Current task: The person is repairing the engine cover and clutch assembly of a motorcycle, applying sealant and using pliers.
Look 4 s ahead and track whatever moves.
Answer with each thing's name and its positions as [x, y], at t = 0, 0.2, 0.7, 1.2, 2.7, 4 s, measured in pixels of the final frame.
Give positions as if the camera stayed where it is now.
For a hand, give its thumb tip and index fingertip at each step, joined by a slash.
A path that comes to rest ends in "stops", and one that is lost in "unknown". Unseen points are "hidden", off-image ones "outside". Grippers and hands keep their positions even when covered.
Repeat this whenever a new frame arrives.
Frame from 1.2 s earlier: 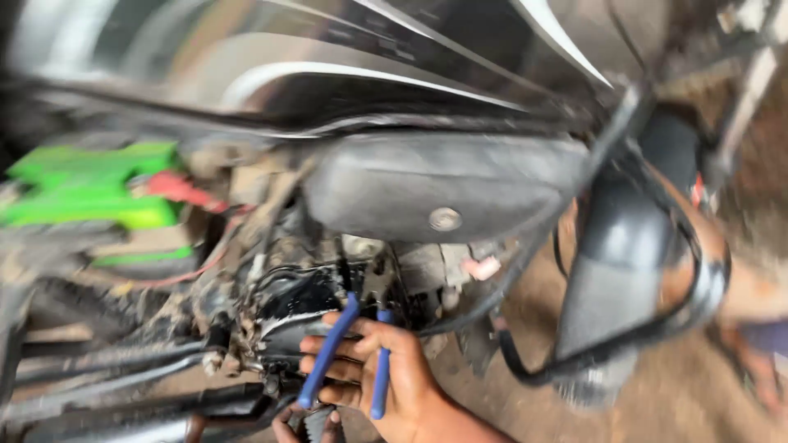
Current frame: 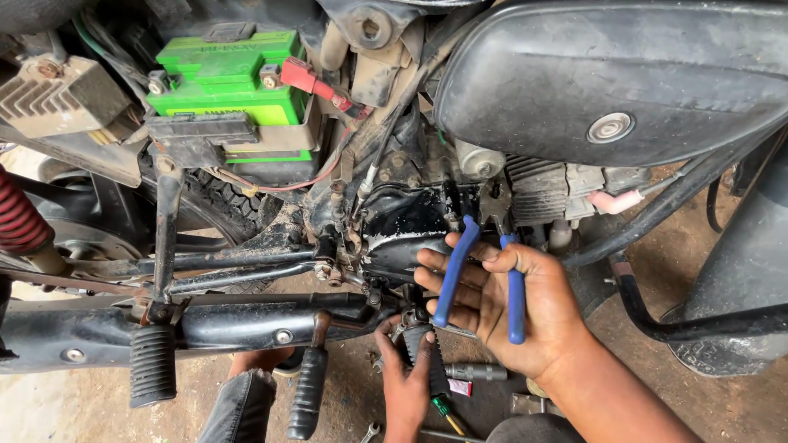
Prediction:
blue-handled pliers: [489, 252] [489, 254] [476, 256] [476, 254] outside [595, 435]
left hand: [429, 337]/[405, 321] [428, 337]/[404, 320] [427, 337]/[401, 318] [428, 337]/[403, 318] [474, 440]/[470, 434] outside/[520, 421]
right hand: [493, 259]/[450, 239] [495, 261]/[450, 241] [482, 261]/[447, 245] [482, 259]/[445, 241] outside/[598, 438] [526, 437]/[522, 416]

